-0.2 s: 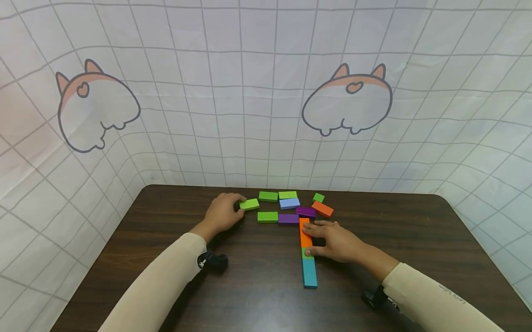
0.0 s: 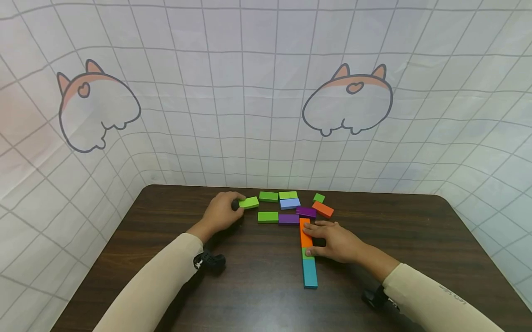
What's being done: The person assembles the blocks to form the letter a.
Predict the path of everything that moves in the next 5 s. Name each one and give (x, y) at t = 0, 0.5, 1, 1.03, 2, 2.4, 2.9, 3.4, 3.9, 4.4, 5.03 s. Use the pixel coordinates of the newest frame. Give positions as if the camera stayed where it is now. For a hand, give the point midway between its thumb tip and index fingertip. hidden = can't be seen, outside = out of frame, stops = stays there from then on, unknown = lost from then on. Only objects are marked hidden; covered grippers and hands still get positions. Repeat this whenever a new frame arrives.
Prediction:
light green block: (249, 203) (256, 209) (266, 219) (266, 220) (282, 246) (287, 252) stops
left hand: (245, 202) (251, 209) (260, 219) (260, 219) (275, 242) (280, 248) (283, 250) (284, 250) unknown

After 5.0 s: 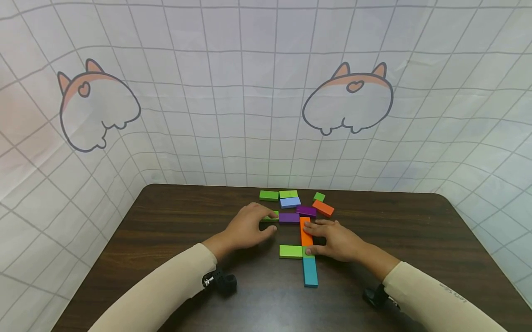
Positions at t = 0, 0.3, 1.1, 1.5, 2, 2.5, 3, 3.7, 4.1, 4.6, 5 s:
green block: (269, 195) (269, 195) (269, 195) (270, 195) (267, 198) (259, 200) (255, 201) (248, 206) (244, 208) (243, 207) (248, 212)
left hand: (276, 221) (271, 212) (265, 201) (268, 201) (264, 201) (257, 204) (252, 205) (245, 206) (242, 206) (241, 207) (245, 211)

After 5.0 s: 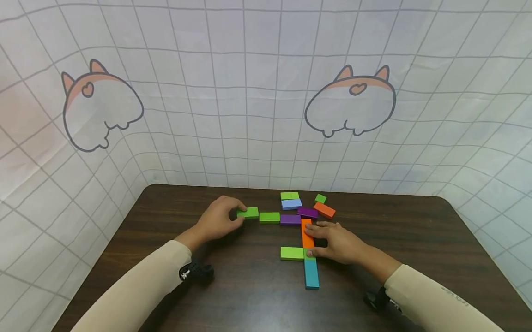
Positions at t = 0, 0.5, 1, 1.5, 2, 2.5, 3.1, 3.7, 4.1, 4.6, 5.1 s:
green block: (249, 213) (259, 223) (264, 234) (266, 243) (267, 250) stops
left hand: (246, 212) (255, 223) (260, 232) (262, 240) (263, 247) (264, 250) (266, 250) (268, 237) (272, 221) (278, 213) (283, 210)

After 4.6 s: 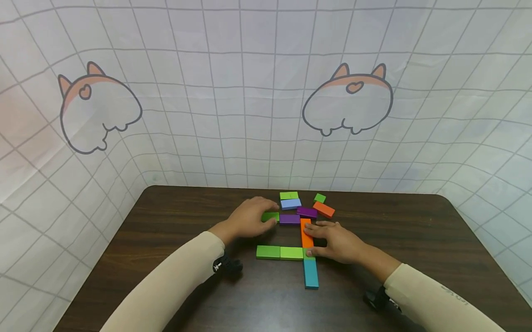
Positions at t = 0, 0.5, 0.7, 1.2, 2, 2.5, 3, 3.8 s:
light blue block: (291, 204) (291, 204) (292, 203) (288, 204) (273, 204) (263, 203) (260, 204) (249, 206)
left hand: (277, 213) (282, 210) (285, 212) (281, 212) (267, 210) (257, 209) (254, 209) (251, 209)

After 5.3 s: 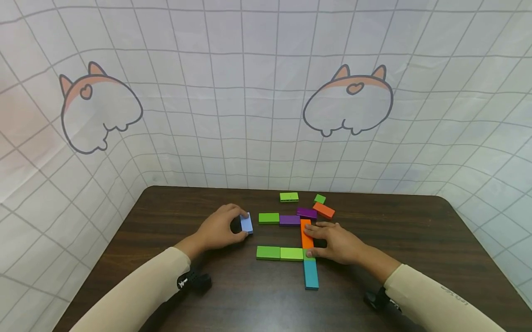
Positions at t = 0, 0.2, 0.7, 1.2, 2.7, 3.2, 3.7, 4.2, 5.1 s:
light blue block: (246, 223) (247, 228) (247, 240) (247, 252) (251, 266) stops
left hand: (247, 223) (248, 227) (249, 238) (248, 250) (251, 266) (253, 263) (256, 233) (265, 216) (282, 208)

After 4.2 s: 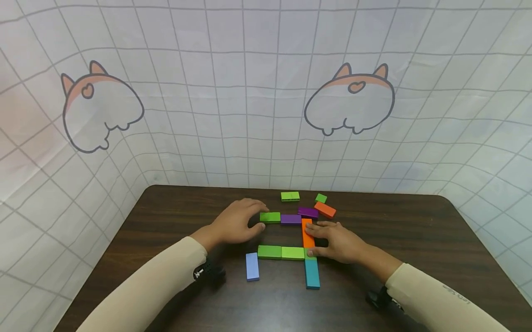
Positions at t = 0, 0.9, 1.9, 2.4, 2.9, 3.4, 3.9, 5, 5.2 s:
light green block: (290, 196) (290, 196) (284, 196) (269, 197) (258, 198) (254, 200) (248, 202) (242, 213) (241, 214)
left hand: (266, 216) (283, 208) (281, 208) (267, 207) (256, 210) (251, 210) (248, 210) (242, 213) (242, 215)

